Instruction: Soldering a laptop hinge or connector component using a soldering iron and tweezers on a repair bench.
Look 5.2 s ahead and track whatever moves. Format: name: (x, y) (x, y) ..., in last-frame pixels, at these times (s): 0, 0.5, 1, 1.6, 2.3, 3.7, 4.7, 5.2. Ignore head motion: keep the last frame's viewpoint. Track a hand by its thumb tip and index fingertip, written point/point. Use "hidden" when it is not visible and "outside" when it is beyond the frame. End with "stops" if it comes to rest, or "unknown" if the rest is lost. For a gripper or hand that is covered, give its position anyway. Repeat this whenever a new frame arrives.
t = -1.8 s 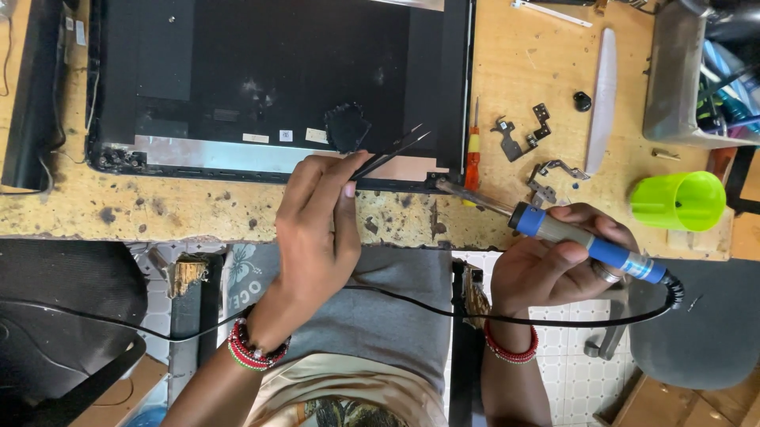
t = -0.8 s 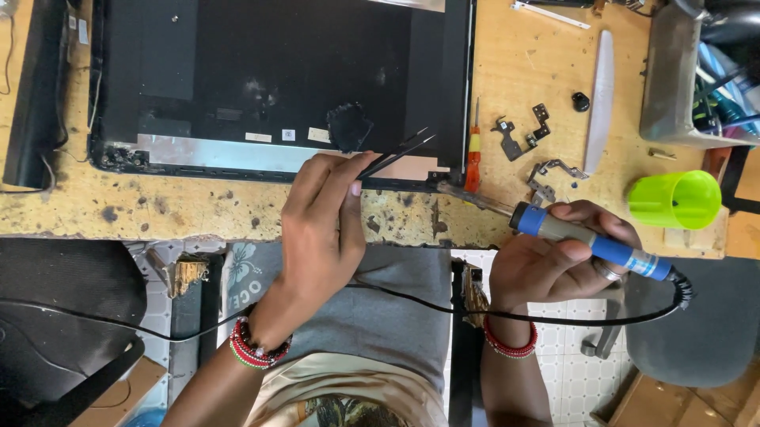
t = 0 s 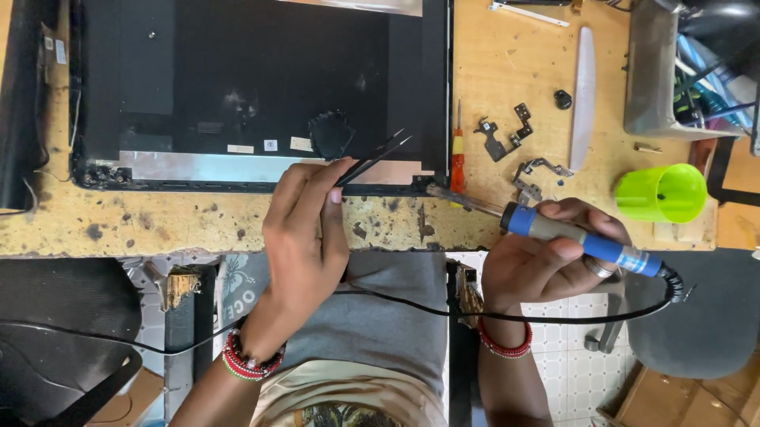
blue and grey soldering iron: (552, 230) (551, 195) (544, 193) (543, 195) (542, 201) (544, 207) (552, 210) (543, 213)
right hand: (575, 248)/(599, 220) (572, 209)/(615, 163) (562, 205)/(605, 161) (565, 210)/(601, 167) (565, 214)/(602, 172) (568, 221)/(601, 189) (575, 226)/(611, 195) (566, 233)/(603, 199)

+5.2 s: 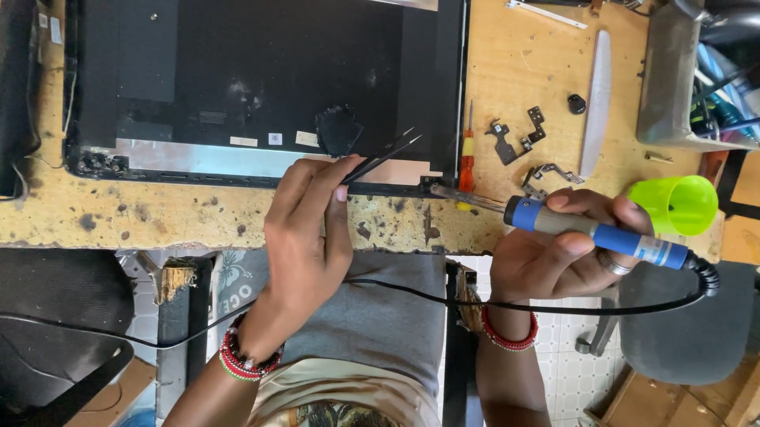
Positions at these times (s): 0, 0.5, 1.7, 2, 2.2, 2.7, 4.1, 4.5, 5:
blue and grey soldering iron: (560, 224) (558, 233) (554, 225) (552, 223) (550, 225) (547, 233) (556, 196) (566, 207) (560, 202)
right hand: (584, 246)/(624, 213) (580, 252)/(622, 227) (577, 247)/(613, 218) (575, 246)/(611, 217) (574, 249)/(613, 218) (565, 257)/(608, 228) (579, 207)/(653, 158) (588, 223)/(653, 185) (583, 216)/(646, 176)

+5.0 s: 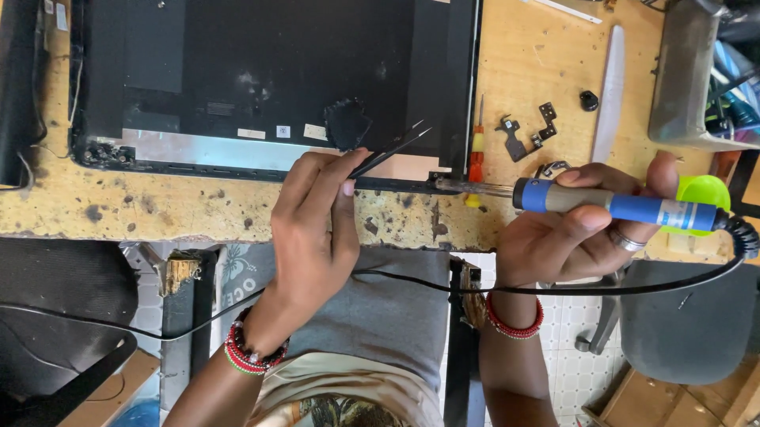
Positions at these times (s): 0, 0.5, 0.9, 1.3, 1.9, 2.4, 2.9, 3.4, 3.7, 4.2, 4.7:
blue and grey soldering iron: (575, 200) (575, 203) (575, 202) (578, 208) (578, 209) (577, 206) (605, 203) (601, 201) (600, 200) (603, 201) (600, 194)
right hand: (599, 215)/(664, 175) (599, 219)/(663, 183) (598, 221)/(660, 184) (603, 224)/(663, 186) (604, 224)/(662, 191) (604, 225)/(661, 190) (633, 220)/(682, 183) (628, 215)/(669, 173) (629, 213)/(667, 174) (634, 215)/(660, 181) (638, 206)/(661, 174)

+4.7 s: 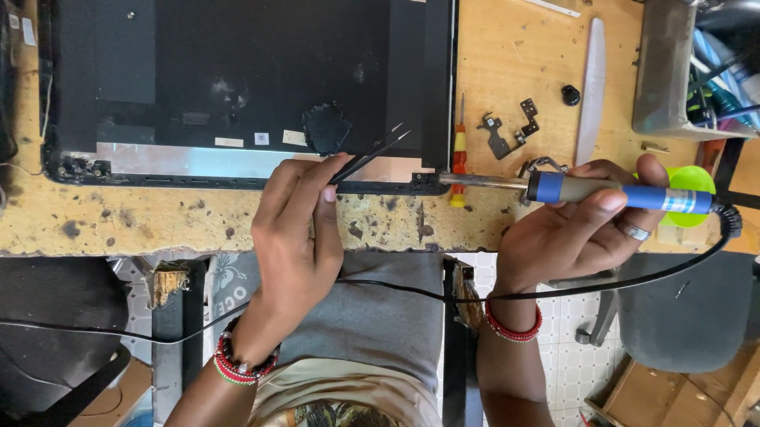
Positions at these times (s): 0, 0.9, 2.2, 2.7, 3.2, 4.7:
right hand: (617, 201)/(640, 168) (615, 192)/(634, 165) (611, 194)/(630, 173) (617, 201)/(636, 178) (614, 202)/(632, 181) (606, 205)/(649, 182)

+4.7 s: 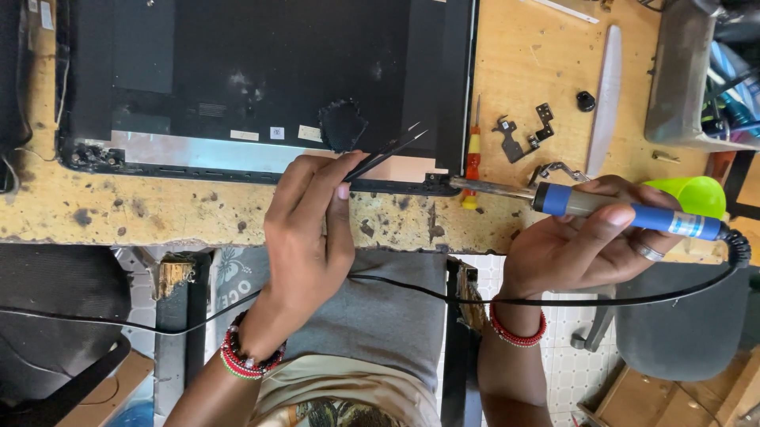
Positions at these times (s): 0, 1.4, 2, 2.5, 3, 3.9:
blue and grey soldering iron: (588, 205) (589, 210) (589, 207) (594, 214) (592, 216) (590, 223)
right hand: (625, 212)/(668, 191) (623, 221)/(649, 203) (626, 216)/(653, 200) (625, 228)/(684, 216) (623, 231)/(685, 218) (620, 241)/(661, 225)

